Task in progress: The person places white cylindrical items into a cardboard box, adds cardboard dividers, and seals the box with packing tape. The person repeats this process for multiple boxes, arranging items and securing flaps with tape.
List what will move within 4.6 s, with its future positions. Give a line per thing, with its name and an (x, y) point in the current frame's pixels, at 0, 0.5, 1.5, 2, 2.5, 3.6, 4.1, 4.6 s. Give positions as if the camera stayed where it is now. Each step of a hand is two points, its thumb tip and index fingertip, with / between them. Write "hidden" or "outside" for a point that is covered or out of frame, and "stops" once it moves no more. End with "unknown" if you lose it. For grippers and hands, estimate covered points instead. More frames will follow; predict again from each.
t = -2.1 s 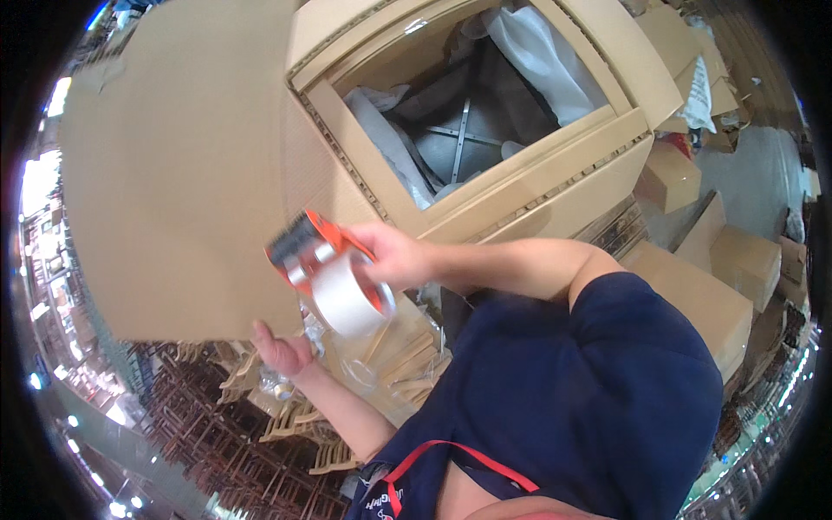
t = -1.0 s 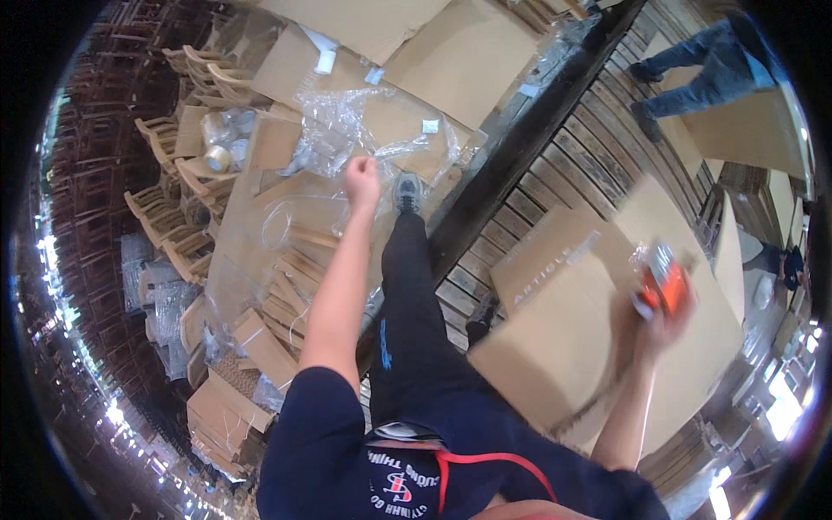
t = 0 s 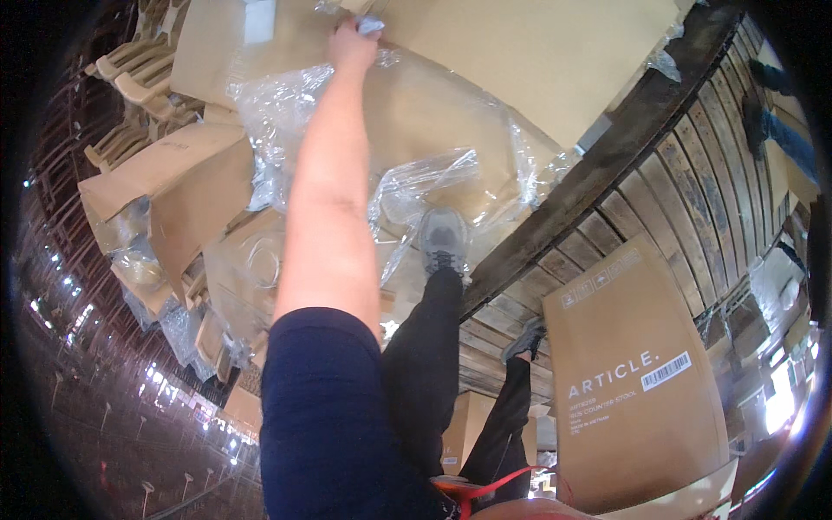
orange tape dispenser: hidden hidden hidden outside hidden (714, 519) outside outside
small white packets: (369, 25) (310, 148) (454, 228) (585, 290) (543, 249) (423, 463) outside (527, 516)
clear plastic bag: (279, 117) (295, 126) (446, 234) (605, 273) (544, 248) (704, 509) hidden hidden
left hand: (378, 30)/(358, 20) (334, 132)/(306, 124) (462, 229)/(433, 219) (608, 287)/(606, 256) (561, 259)/(538, 246) (435, 430)/(431, 422) outside outside/(532, 511)
right hand: (710, 465)/(731, 458) (733, 463)/(750, 454) outside/(715, 519) outside/(722, 513) unknown

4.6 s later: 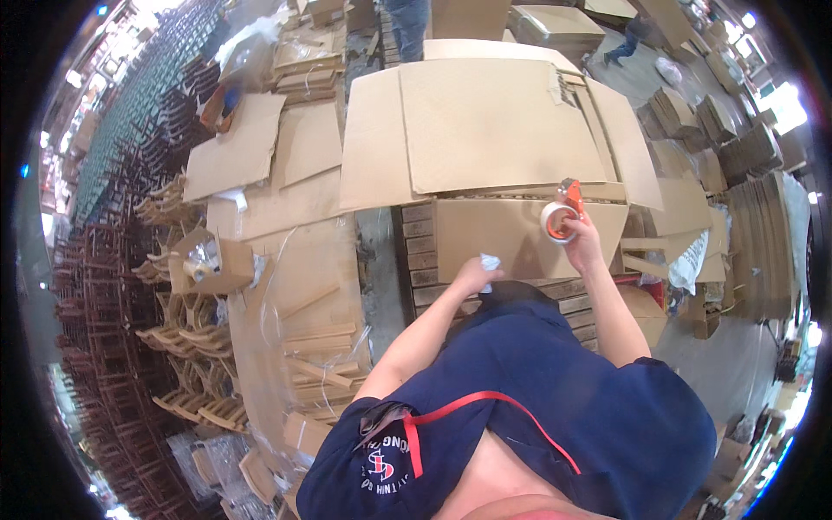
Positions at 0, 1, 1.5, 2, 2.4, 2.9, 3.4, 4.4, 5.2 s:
orange tape dispenser: (563, 213) (585, 146) (562, 121) (615, 155) (638, 179) (641, 175) (547, 103) (611, 149) (560, 200)
cardboard sheet with torn corner: (501, 126) (484, 147) (465, 146) (454, 159) (456, 156) (457, 150) (471, 166) (473, 164) hidden
small white packets: (489, 266) (383, 144) (397, 133) (536, 112) (553, 114) (504, 119) (440, 130) (377, 198) (453, 369)
left hand: (512, 276)/(504, 271) (398, 137)/(388, 139) (415, 130)/(404, 127) (543, 118)/(527, 105) (555, 122)/(547, 121) (581, 159)/(577, 146) (459, 129)/(449, 132) (394, 196)/(389, 194) (445, 342)/(450, 351)
right hand: (573, 217)/(572, 205) (589, 142)/(586, 141) (566, 123)/(558, 117) (621, 160)/(615, 145) (642, 183)/(638, 169) (646, 178)/(639, 164) (560, 109)/(549, 96) (606, 148)/(606, 136) (564, 208)/(540, 207)

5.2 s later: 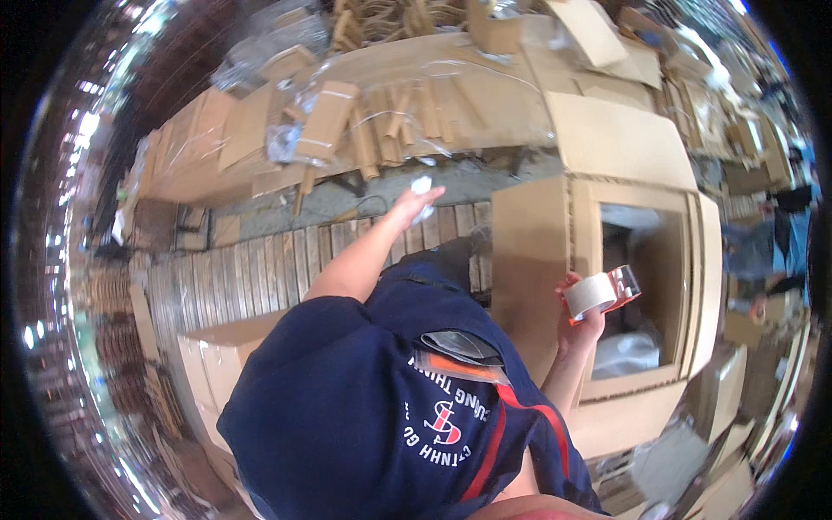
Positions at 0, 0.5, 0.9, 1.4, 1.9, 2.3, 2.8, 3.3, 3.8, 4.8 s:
orange tape dispenser: (601, 294) (528, 236) (455, 245) (395, 187) (365, 237) (336, 291) (371, 316) (429, 382) (480, 448) hidden
plain cardboard sheet: (254, 123) (254, 123) (254, 123) (254, 123) (260, 129) (250, 121) (368, 54) (607, 306) (613, 287) (605, 292)
small white packets: (421, 192) (357, 232) (275, 244) (254, 214) (270, 147) (260, 145) (301, 145) (499, 201) (534, 191) (593, 175)
left hand: (450, 181)/(440, 190) (366, 215)/(369, 225) (289, 220)/(293, 223) (254, 197)/(259, 197) (261, 146)/(264, 149) (255, 136)/(255, 137) (311, 128)/(310, 136) (526, 214)/(516, 213) (569, 168)/(568, 150) (614, 190)/(611, 192)
right hand: (594, 296)/(592, 273) (514, 244)/(526, 219) (442, 248)/(455, 236) (395, 186)/(398, 183) (346, 215)/(349, 228) (334, 284)/(350, 284) (376, 319)/(383, 318) (422, 385)/(437, 388) (478, 450)/(481, 461) (556, 458)/(569, 448)

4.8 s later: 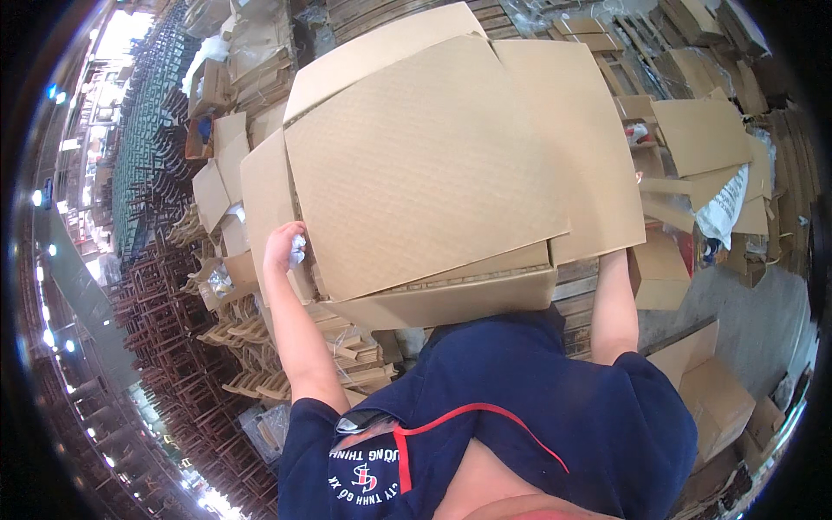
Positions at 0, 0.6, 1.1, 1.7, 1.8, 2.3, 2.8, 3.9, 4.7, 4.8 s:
orange tape dispenser: hidden hidden (627, 285) (615, 283) (613, 274) (600, 217) (550, 95) (381, 145) (387, 144) (390, 139)
large cardboard box: (435, 195) (435, 195) (435, 195) (435, 195) (435, 195) (430, 189) (406, 207) (403, 191) (427, 198) (425, 187)
plain cardboard sheet: (422, 169) (447, 144) (507, 141) (446, 180) (423, 178) (422, 179) (406, 197) (406, 197) hidden hidden
left hand: (303, 223)/(309, 219) (340, 199)/(351, 195) (451, 204)/(460, 211) (326, 208)/(317, 198) (311, 211)/(297, 204) (337, 210)/(300, 219) (332, 232)/(301, 240) (342, 252)/(313, 233) (351, 289)/(331, 269) (405, 272)/(373, 246)
right hand: (633, 182)/(620, 163) (615, 200)/(600, 188) (617, 284)/(619, 273) (613, 277)/(612, 271) (611, 267)/(611, 260) (611, 213)/(604, 193) (564, 108)/(560, 72) (404, 148)/(395, 124) (398, 142)/(391, 123) (400, 136)/(394, 118)

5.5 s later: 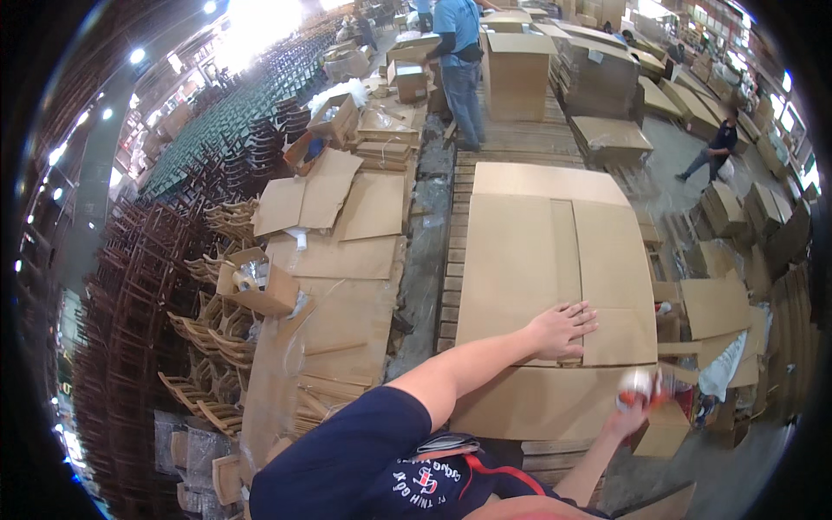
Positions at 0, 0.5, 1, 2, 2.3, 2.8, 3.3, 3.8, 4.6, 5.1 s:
orange tape dispenser: (640, 389) (576, 476) (642, 343) (602, 325) (575, 330) (587, 295) (586, 227) (588, 221) stops
large cardboard box: (553, 292) (545, 317) (533, 289) (581, 276) (566, 297) (561, 292) (562, 299) (567, 303) (548, 336) (558, 338)
left hand: (578, 347)/(591, 318) (581, 347)/(599, 323) (574, 342)/(594, 318) (493, 151)/(516, 160) (511, 171)/(499, 191) (535, 281)/(493, 250) (534, 294)/(504, 259) (567, 215)/(552, 219) (560, 229)/(552, 224) (557, 221)/(548, 227)
right hand: (628, 385)/(645, 372) (572, 469)/(593, 457) (637, 352)/(648, 346) (589, 334)/(597, 310) (576, 331)/(582, 316) (585, 302)/(589, 283) (584, 223)/(586, 213) (590, 231)/(593, 220) (596, 225)/(594, 220) (599, 226)/(595, 221)

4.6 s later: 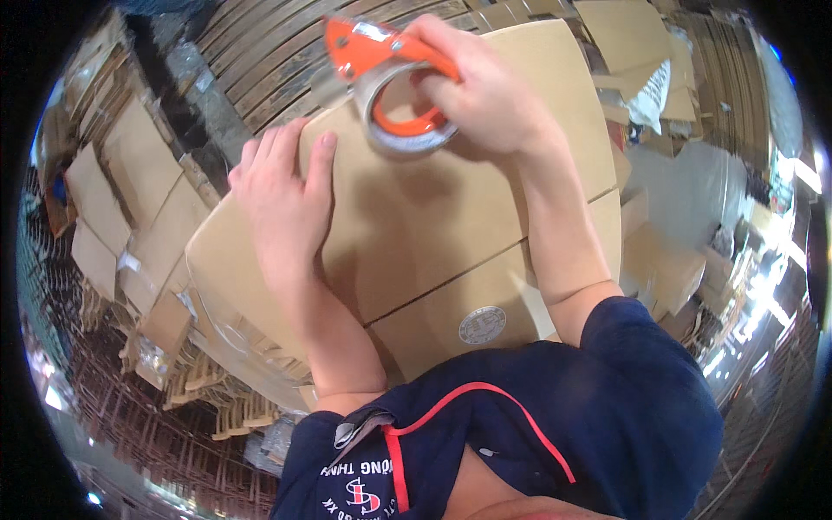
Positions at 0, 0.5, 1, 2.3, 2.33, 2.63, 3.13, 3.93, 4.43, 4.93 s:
orange tape dispenser: (393, 84) (397, 98) (444, 294) (444, 294) (444, 294) (444, 294) (444, 294) (444, 294) (444, 294) (442, 252)
large cardboard box: (422, 247) (444, 226) (444, 229) (453, 218) (450, 219) (453, 228) (432, 233) (438, 242) (428, 251) (435, 266)
left hand: (330, 140)/(307, 129) (313, 122)/(305, 133) (313, 113)/(294, 111) (306, 125)/(291, 115) (299, 128)/(286, 118) (306, 121)/(295, 119) (308, 135)/(293, 125) (329, 177)/(320, 157) (330, 183)/(320, 163) (329, 208)/(335, 144)
right hand: (422, 86)/(410, 65) (435, 98)/(414, 74) (594, 321)/(617, 297) (641, 262)/(617, 232) (634, 261)/(612, 231) (645, 295)/(623, 276) (588, 130)/(601, 91) (396, 116)/(403, 109) (394, 126)/(395, 109) (473, 220)/(465, 197)

